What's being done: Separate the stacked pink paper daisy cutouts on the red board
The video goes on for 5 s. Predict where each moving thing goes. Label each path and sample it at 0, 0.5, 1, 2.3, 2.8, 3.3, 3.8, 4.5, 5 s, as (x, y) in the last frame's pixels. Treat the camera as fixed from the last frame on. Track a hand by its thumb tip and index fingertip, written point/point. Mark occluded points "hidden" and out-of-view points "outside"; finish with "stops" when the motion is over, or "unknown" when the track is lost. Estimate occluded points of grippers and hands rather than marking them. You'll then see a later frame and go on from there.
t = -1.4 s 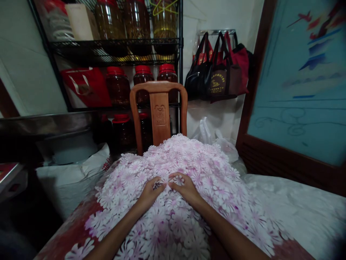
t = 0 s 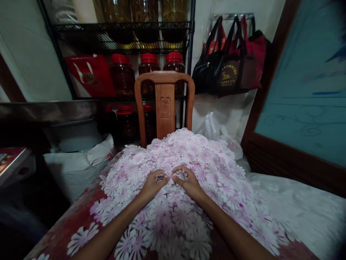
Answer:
right hand: (174, 176)/(174, 173) (173, 177)/(173, 175) (172, 177)/(173, 173) (171, 175)/(172, 179) stops

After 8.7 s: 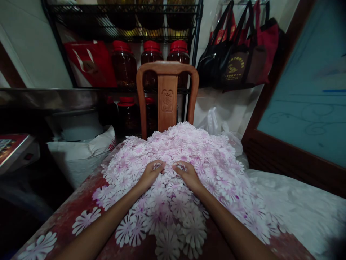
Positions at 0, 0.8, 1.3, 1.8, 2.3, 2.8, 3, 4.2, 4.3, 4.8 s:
left hand: (165, 163)/(166, 168) (166, 165)/(167, 165) (166, 165)/(166, 167) (165, 165)/(166, 167) (165, 164)/(164, 161) (170, 169)/(167, 169) (167, 164)/(165, 170) (169, 168)/(171, 161) (170, 170)/(172, 168) (167, 165)/(167, 167)
right hand: (174, 166)/(173, 167) (173, 166)/(172, 167) (173, 166)/(173, 167) (173, 166)/(172, 168) (173, 166)/(173, 167) (177, 161)/(173, 164) (181, 163)/(176, 157) (170, 172)/(175, 164) (170, 173)/(175, 164) (173, 167)/(174, 169)

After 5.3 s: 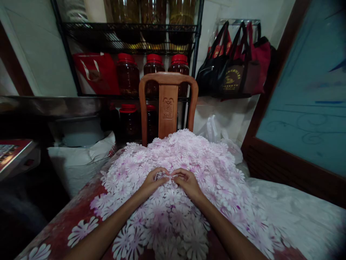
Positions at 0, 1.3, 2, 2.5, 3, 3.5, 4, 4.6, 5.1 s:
right hand: (173, 179)/(172, 176) (172, 176)/(171, 177) (173, 176)/(171, 179) (176, 175)/(174, 176) (173, 175)/(172, 176) (180, 168)/(172, 173) (176, 171)/(173, 177) (174, 176)/(171, 175) (171, 178)/(172, 178)

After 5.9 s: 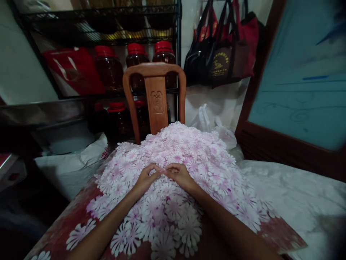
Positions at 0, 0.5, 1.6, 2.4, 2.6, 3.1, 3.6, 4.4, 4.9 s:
stack of pink paper daisy cutouts: (162, 172) (165, 165) (167, 169) (161, 168) (165, 166) (162, 167) (161, 166) (162, 168) (161, 169)
left hand: (162, 169)/(160, 173) (161, 164)/(160, 160) (160, 164)/(161, 165) (158, 165)/(159, 166) (158, 164)/(159, 163) (158, 165)/(158, 167) (157, 164)/(157, 169) (159, 166)/(160, 169) (159, 171)/(155, 174)
right hand: (164, 172)/(164, 171) (171, 162)/(168, 162) (169, 161)/(166, 164) (167, 164)/(167, 162) (170, 165)/(169, 161) (166, 162)/(166, 162) (170, 163)/(168, 166) (166, 162)/(166, 165) (161, 169)/(164, 163)

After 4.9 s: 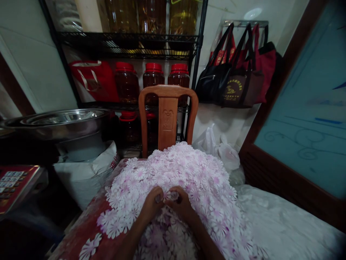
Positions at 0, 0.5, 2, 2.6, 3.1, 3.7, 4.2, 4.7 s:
left hand: (165, 199)/(161, 201) (167, 197)/(165, 187) (169, 199)/(168, 196) (158, 187)/(157, 191) (158, 188)/(158, 189) outside/(159, 228) (160, 233)/(162, 218) (157, 230)/(159, 223)

